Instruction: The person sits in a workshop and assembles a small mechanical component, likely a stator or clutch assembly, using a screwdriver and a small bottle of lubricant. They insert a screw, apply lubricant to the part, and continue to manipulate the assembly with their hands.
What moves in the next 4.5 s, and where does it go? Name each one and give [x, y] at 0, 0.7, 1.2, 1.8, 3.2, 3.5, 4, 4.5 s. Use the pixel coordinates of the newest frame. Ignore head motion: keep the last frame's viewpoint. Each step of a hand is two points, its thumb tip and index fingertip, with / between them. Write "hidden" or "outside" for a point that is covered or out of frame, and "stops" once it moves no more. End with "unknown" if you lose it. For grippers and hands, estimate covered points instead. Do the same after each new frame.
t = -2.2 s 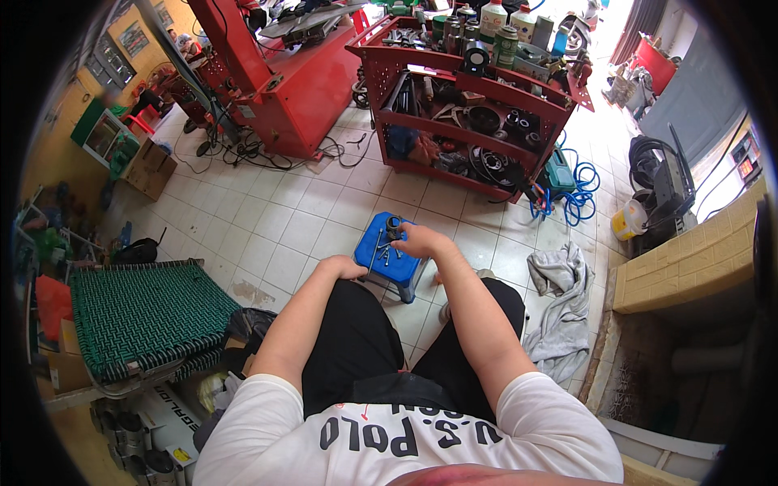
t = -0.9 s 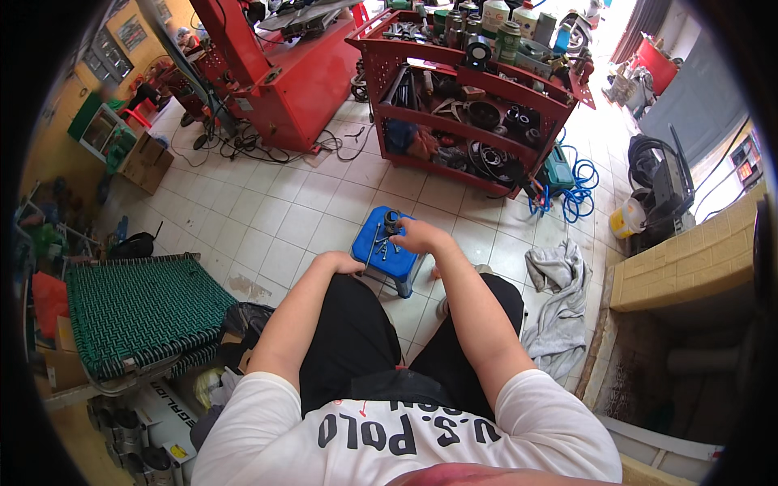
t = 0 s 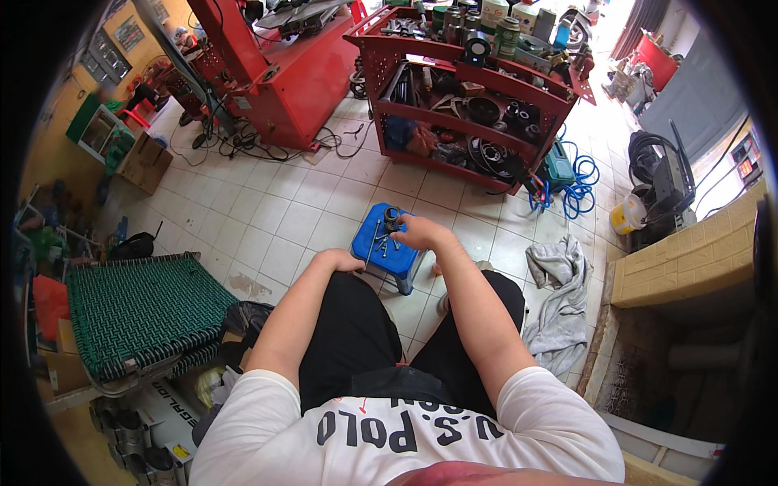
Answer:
cylindrical metal part with dark flanged ends: [391, 219] [391, 219] [391, 219] [392, 218] [407, 177] [412, 189] [403, 220] [405, 219]
left hand: [363, 271]/[351, 274] [364, 269]/[351, 274] [381, 216]/[372, 217] [397, 216]/[375, 190] [385, 171]/[390, 174] [398, 178]/[394, 173] [409, 220]/[401, 201] [407, 228]/[403, 209]
right hand: [393, 238]/[401, 222] [393, 237]/[401, 223] [392, 237]/[400, 223] [402, 233]/[412, 217] [430, 172]/[438, 185] [428, 181]/[450, 188] [417, 195]/[444, 191] [414, 197]/[440, 190]

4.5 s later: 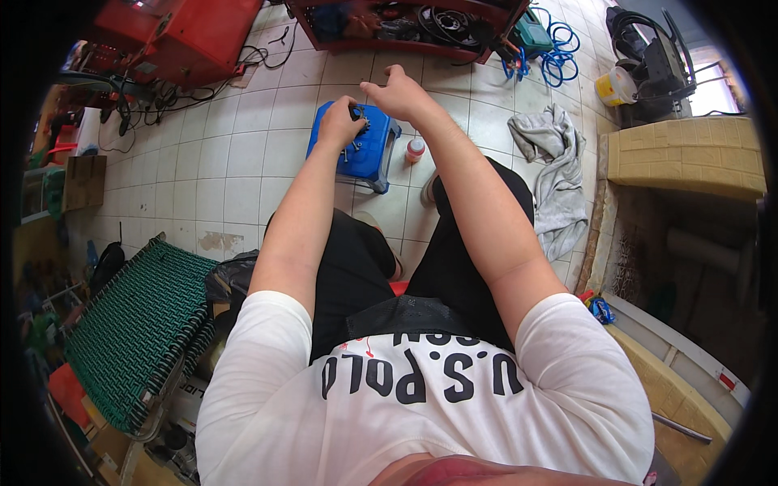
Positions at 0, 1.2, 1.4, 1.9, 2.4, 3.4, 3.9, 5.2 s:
bunch of short silver bolts: [350, 148] hidden hidden hidden hidden [340, 100] stops
left hand: [364, 123]/[353, 103] [358, 151]/[359, 143] [356, 150]/[359, 150] [361, 159]/[361, 153] [364, 156]/[356, 152] [334, 79]/[336, 76] [337, 80]/[343, 79] [330, 77]/[333, 73]
right hand: [362, 87]/[394, 71] [361, 98]/[386, 79] [362, 99]/[385, 80] [359, 105]/[381, 83] [359, 114]/[376, 92] [344, 91]/[348, 75] [354, 84]/[354, 73] [352, 78]/[356, 68]

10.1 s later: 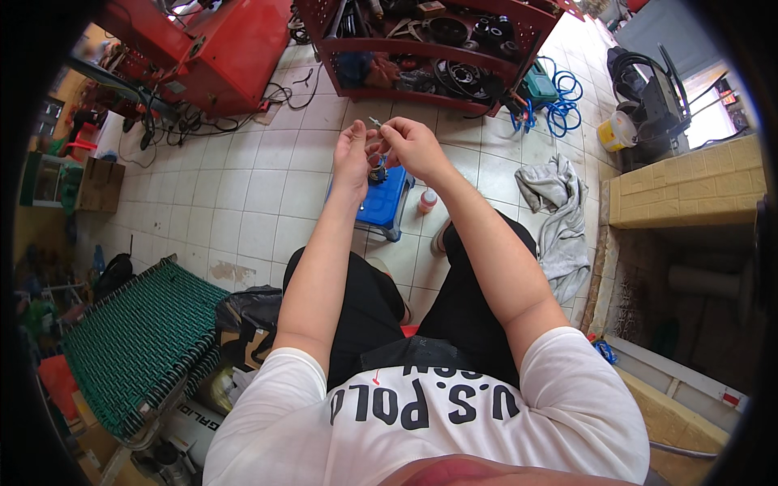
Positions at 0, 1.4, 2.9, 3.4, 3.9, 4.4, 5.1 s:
bunch of short silver bolts: [371, 151] [361, 197] stops
left hand: [362, 124]/[363, 128] [341, 181]/[329, 187] [344, 242]/[332, 236] [342, 236]/[324, 236] stops

